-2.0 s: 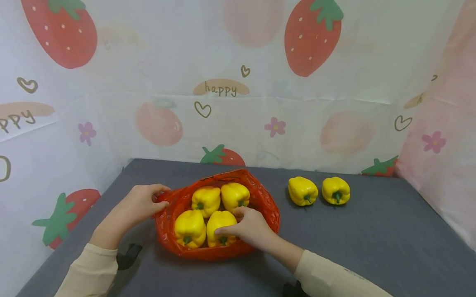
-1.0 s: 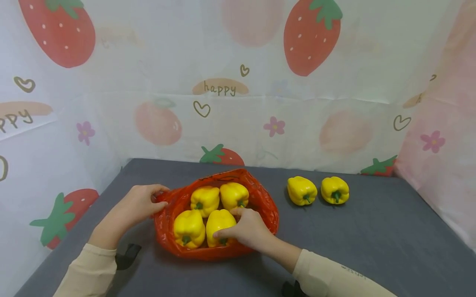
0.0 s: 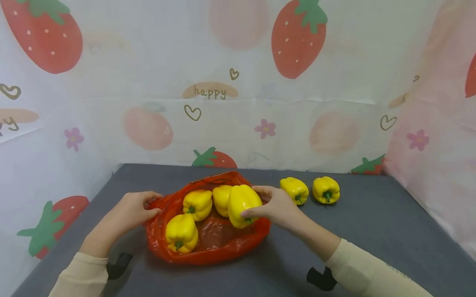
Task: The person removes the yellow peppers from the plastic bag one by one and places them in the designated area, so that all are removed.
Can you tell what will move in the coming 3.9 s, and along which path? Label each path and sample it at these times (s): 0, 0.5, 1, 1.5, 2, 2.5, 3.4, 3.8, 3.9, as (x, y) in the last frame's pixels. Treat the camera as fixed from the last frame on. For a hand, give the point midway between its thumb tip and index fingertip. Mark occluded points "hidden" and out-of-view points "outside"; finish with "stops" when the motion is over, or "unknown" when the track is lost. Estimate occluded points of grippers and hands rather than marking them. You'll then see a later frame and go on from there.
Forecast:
yellow bell pepper: (244, 206) (281, 196) (312, 191) (329, 190) (343, 187) (354, 184) (365, 188) (362, 187) (361, 188)
right hand: (243, 195) (276, 186) (301, 182) (318, 181) (332, 179) (345, 177) (356, 180) (352, 179) (352, 180)

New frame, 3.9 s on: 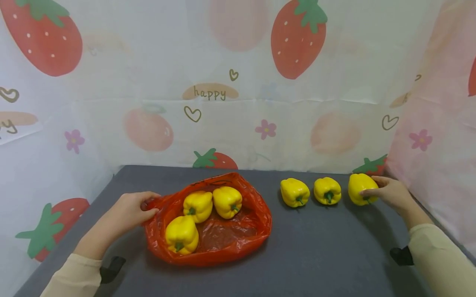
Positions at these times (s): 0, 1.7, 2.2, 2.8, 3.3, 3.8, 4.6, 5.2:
right hand: (353, 180) (358, 181) (360, 181) (352, 170) (322, 170) (288, 185) (252, 195) (228, 200)

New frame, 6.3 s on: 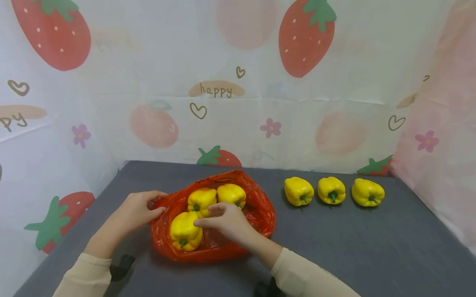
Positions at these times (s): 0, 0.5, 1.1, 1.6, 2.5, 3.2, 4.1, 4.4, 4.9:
yellow bell pepper: (186, 231) (186, 231) (186, 231) (186, 232) (207, 221) (228, 218) (248, 216) (258, 215) (269, 217)
right hand: (202, 210) (193, 221) (189, 226) (189, 225) (211, 211) (231, 207) (250, 206) (259, 205) (270, 207)

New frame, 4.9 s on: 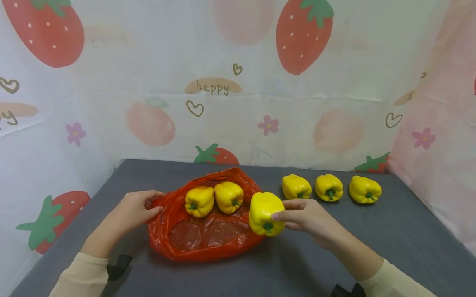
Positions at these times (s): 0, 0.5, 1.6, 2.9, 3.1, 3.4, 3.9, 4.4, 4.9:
yellow bell pepper: (267, 214) (277, 215) (293, 221) (308, 223) stops
right hand: (267, 205) (277, 206) (293, 212) (308, 215) stops

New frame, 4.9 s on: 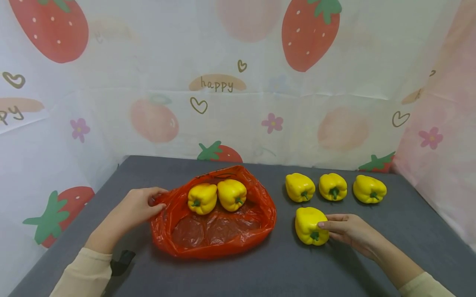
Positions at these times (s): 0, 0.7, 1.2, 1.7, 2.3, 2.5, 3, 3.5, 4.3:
right hand: (311, 215) (313, 204) (296, 190) (270, 187) (248, 186) (241, 186) (232, 186) stops

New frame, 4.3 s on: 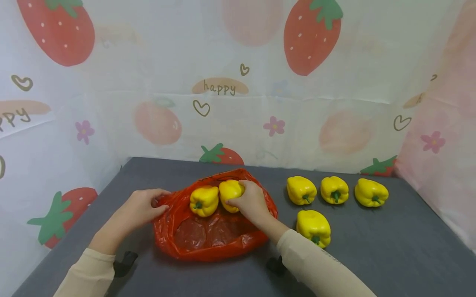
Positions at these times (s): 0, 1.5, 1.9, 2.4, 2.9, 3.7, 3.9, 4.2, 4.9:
yellow bell pepper: (232, 196) (253, 197) (261, 198) (269, 199) (279, 198) (296, 197) (300, 197) (309, 197) (335, 199)
right hand: (230, 188) (253, 189) (261, 188) (268, 189) (277, 188) (294, 188) (297, 187) (305, 187) (332, 192)

